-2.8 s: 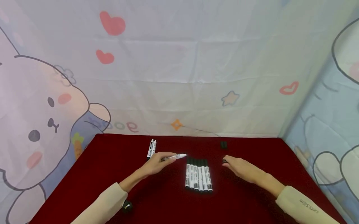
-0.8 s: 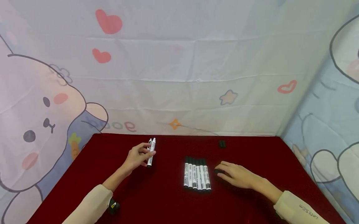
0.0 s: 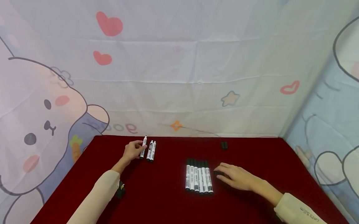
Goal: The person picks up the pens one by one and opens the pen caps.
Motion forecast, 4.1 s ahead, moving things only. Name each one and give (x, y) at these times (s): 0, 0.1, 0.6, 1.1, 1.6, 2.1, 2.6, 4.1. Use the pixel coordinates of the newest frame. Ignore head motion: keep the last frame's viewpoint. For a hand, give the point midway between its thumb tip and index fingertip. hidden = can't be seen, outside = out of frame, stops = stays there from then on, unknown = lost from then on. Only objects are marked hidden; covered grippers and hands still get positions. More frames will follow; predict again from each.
black pen cap: (218, 173) (218, 174) (219, 172) (218, 178) (219, 178) (220, 175) (227, 165) (231, 145)
left hand: (146, 142) (146, 143) (147, 144) (148, 145) (152, 144) (164, 145) (173, 152) (187, 169)
right hand: (212, 170) (212, 170) (214, 169) (214, 175) (215, 174) (215, 171) (222, 162) (227, 140)

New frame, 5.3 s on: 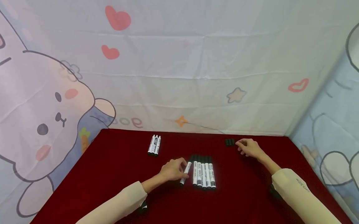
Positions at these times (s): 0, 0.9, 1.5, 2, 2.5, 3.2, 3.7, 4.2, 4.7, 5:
white marker pen: (186, 173) (190, 162) (192, 165) (193, 167) (194, 168) (196, 166) stops
black pen cap: (191, 159) (205, 156) (208, 171) (207, 168) hidden hidden hidden (209, 168) stops
left hand: (185, 168) (187, 156) (189, 157) (190, 162) (196, 166) stops
right hand: (231, 142) (212, 149) (203, 161) (201, 166) (199, 168) (201, 167) (202, 167) (201, 167) (200, 168) (200, 172)

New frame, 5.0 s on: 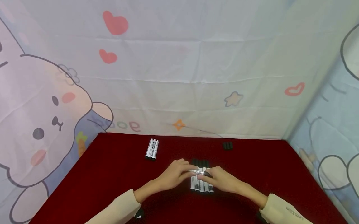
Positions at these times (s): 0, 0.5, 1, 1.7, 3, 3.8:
white marker pen: (195, 172) (194, 174) (183, 161) (180, 169) (163, 158) (141, 150)
black pen cap: (208, 174) (207, 176) (212, 175) (219, 174) (220, 177) (222, 177)
left hand: (195, 169) (194, 170) (181, 159) (183, 165) (166, 151) (147, 144)

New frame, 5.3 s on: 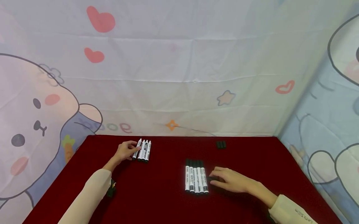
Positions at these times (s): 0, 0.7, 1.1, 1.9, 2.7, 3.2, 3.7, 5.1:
black pen cap: (213, 178) (215, 178) (215, 176) (223, 170) (229, 153) (228, 144) stops
white marker pen: (187, 179) (187, 179) (187, 179) (187, 179) (187, 179) (187, 179) (188, 180) (176, 170)
black pen cap: (187, 162) (187, 162) (187, 162) (187, 162) (187, 162) (187, 162) (188, 163) (193, 171)
left hand: (141, 144) (140, 144) (150, 147) (174, 160) (185, 169) (187, 170) (187, 171) (173, 163)
right hand: (206, 177) (208, 178) (210, 175) (217, 169) (223, 151) (225, 140) (224, 140) (208, 157)

